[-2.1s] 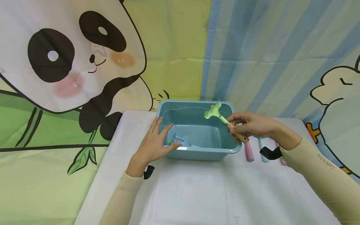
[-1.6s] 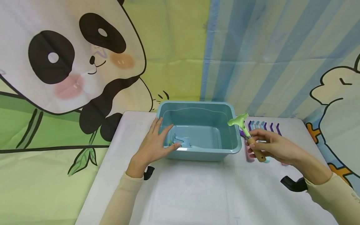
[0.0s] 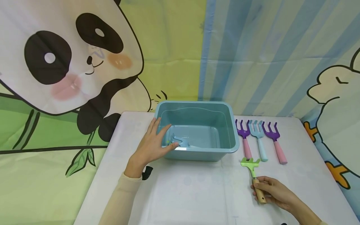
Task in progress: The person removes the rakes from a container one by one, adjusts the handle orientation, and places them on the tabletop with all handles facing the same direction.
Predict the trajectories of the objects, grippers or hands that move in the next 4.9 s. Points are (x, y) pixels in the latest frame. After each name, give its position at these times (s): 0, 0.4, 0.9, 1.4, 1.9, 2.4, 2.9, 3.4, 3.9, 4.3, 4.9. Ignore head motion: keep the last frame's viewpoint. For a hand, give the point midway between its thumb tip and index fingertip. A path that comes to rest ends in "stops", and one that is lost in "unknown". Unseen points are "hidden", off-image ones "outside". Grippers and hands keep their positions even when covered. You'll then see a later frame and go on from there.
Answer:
right hand: (253, 184) (254, 183) (261, 172) (255, 139) (217, 120) (193, 120) (189, 132) (194, 145) (194, 150) stops

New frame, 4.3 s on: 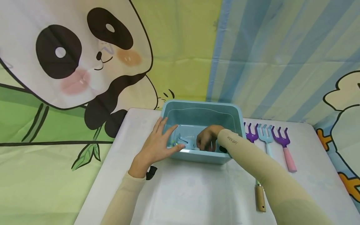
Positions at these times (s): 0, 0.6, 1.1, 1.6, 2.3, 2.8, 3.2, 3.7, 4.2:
light blue rake: (193, 146) (194, 147) (196, 140) (197, 134) (207, 126) (216, 124) (229, 127) (252, 135) (270, 157)
right hand: (200, 152) (198, 152) (198, 143) (199, 137) (208, 129) (218, 129) (230, 132) (251, 143) (269, 163)

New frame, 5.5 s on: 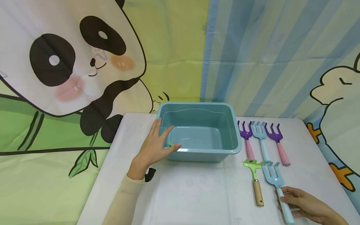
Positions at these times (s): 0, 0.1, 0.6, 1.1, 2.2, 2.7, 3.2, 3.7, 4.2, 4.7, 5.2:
green rake with wooden handle: (171, 146) (171, 146) (171, 146) (171, 146) (171, 146) (171, 146) (171, 146) (171, 146) (171, 146) (182, 148) (184, 145)
right hand: (279, 196) (279, 196) (277, 194) (277, 194) (233, 123) (195, 120) (188, 137) (192, 150) (192, 156) (191, 156) (191, 150)

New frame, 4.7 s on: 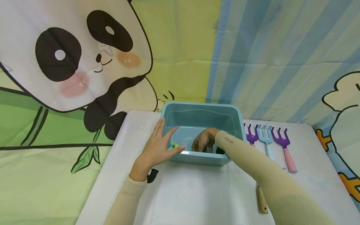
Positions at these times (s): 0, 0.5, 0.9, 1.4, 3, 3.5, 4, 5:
green rake with wooden handle: (186, 149) (188, 146) (191, 140) (205, 123) (302, 163) (312, 190) (308, 198) (304, 196)
right hand: (195, 158) (195, 151) (198, 145) (212, 130) (302, 175) (311, 204) (313, 213) (308, 210)

